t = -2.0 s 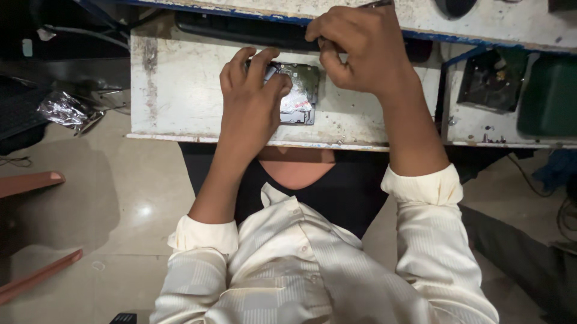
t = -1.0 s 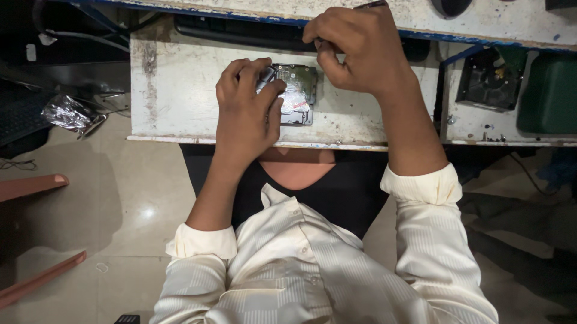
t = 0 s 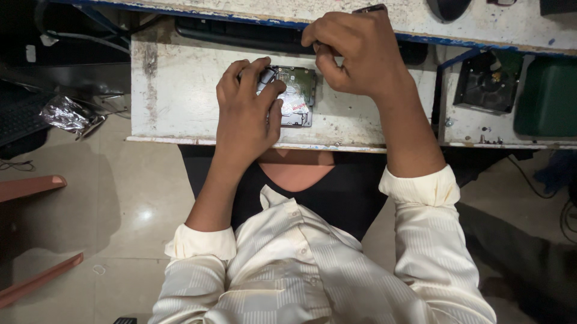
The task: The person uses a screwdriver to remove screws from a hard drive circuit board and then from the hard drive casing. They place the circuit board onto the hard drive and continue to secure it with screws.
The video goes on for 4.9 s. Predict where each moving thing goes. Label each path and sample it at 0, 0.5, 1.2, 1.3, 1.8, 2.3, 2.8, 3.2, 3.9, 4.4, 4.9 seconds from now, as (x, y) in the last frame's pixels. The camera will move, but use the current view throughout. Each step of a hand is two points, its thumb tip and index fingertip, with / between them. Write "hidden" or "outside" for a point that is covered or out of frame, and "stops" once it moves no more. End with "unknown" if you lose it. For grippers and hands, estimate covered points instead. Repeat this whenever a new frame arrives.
small black screwdriver with yellow markings: (318, 48) (318, 49) (318, 49) (318, 50) (297, 77) (291, 89) (296, 78) (300, 65) (304, 62) (326, 62) (325, 60)
left hand: (277, 106)/(281, 89) (277, 105)/(281, 86) (270, 93)/(273, 85) (260, 96)/(268, 86) (260, 97)/(264, 85) (253, 96)/(259, 81) (268, 107)/(270, 79) (280, 123)/(275, 68) (278, 110)/(273, 59) (270, 109)/(264, 54) (270, 109)/(272, 70)
right hand: (330, 46)/(314, 42) (327, 49)/(312, 43) (329, 48)/(314, 43) (329, 47)/(314, 43) (290, 88)/(287, 79) (286, 97)/(285, 91) (298, 86)/(286, 79) (295, 84)/(291, 63) (295, 84)/(291, 60) (316, 81)/(308, 62) (315, 80)/(312, 62)

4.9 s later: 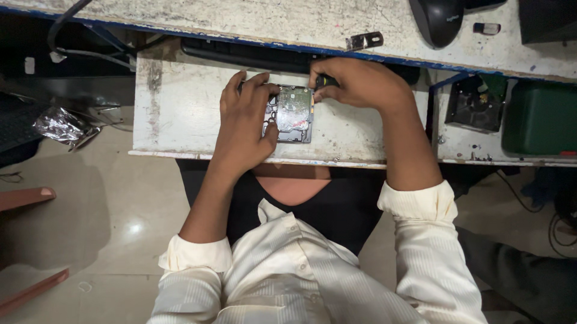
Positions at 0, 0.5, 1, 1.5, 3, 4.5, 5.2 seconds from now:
small black screwdriver with yellow markings: (325, 81) (324, 81) (300, 101) (295, 99) (303, 83) (302, 86) (301, 87)
right hand: (315, 99)/(312, 83) (315, 100)/(315, 85) (301, 115)/(287, 106) (294, 112)/(287, 104) (292, 92)/(292, 63) (312, 70)/(317, 57) (310, 74)/(315, 61)

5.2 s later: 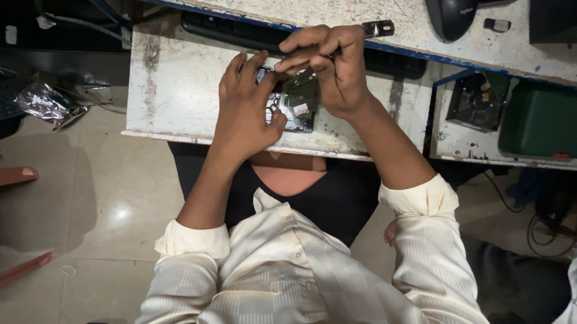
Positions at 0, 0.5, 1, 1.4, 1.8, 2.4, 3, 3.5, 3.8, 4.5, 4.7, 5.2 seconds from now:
small black screwdriver with yellow markings: (307, 73) (307, 72) (307, 72) (312, 64) (301, 75) (298, 73) (300, 74) (301, 71) (297, 76) (294, 75) (330, 50) (333, 39)
left hand: (279, 116)/(280, 76) (279, 116)/(277, 74) (279, 115)/(278, 75) (279, 116)/(281, 76) (279, 116)/(279, 72) (281, 115)/(282, 73) (279, 115)/(282, 74) (279, 115)/(282, 73) (279, 115)/(281, 73) (265, 106)/(275, 68) (265, 107)/(277, 71) (308, 124)/(308, 113)
right hand: (318, 59)/(324, 46) (321, 60)/(326, 46) (319, 60)/(324, 44) (306, 68)/(306, 40) (283, 92)/(292, 55) (286, 83)/(284, 50) (296, 83)/(292, 54) (292, 84)/(291, 52) (292, 85)/(285, 57) (300, 76)/(289, 55) (327, 50)/(319, 16) (337, 44)/(319, 33)

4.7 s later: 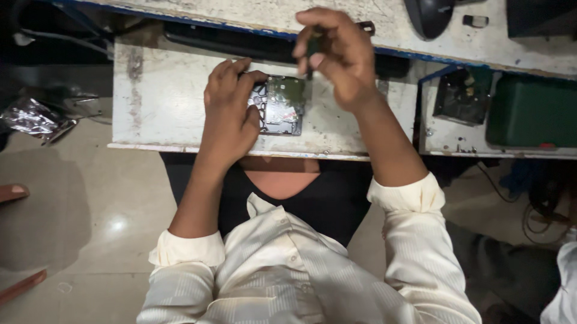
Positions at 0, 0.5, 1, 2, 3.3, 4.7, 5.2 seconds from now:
small black screwdriver with yellow markings: (312, 54) (315, 43) (313, 45) (312, 46) (293, 81) (300, 89) (301, 89)
left hand: (253, 113)/(262, 77) (296, 128)/(296, 117) (314, 134)/(318, 123) (305, 120)/(302, 113) (271, 84)/(266, 78) (273, 92)/(274, 80) (273, 93)/(274, 82)
right hand: (309, 55)/(298, 21) (319, 47)/(300, 38) (319, 49)/(301, 40) (317, 49)/(300, 39) (269, 92)/(273, 79) (294, 117)/(288, 100) (295, 116)/(291, 100)

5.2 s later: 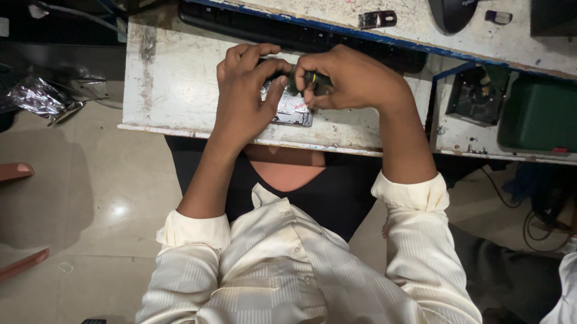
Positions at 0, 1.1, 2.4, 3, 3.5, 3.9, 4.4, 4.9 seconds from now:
small black screwdriver with yellow markings: (315, 79) (316, 79) (316, 66) (330, 60) (325, 62) (323, 64) (322, 66) (319, 68)
right hand: (307, 107)/(303, 90) (307, 107)/(309, 92) (303, 83)/(304, 68) (338, 43)/(334, 42) (332, 47)/(327, 44) (328, 49)/(324, 44) (326, 52)/(323, 44) (324, 57)/(320, 48)

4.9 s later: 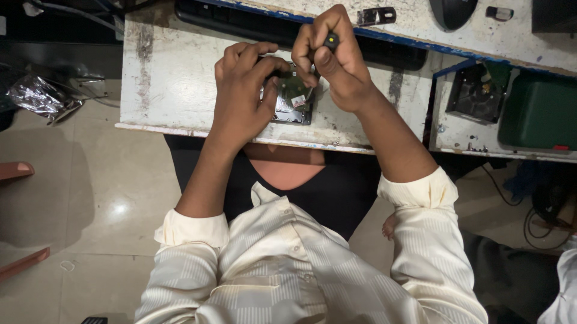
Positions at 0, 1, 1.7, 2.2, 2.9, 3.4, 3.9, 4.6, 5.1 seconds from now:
small black screwdriver with yellow markings: (319, 67) (314, 64) (317, 89) (318, 82) (322, 86) (323, 79) (323, 89) (327, 86) (324, 83)
right hand: (324, 55)/(319, 46) (314, 81)/(305, 56) (324, 106)/(316, 89) (320, 96)/(317, 79) (324, 104)/(310, 82) (316, 93)/(309, 76) (326, 102)/(326, 79) (320, 78)/(314, 62) (310, 86)/(301, 67)

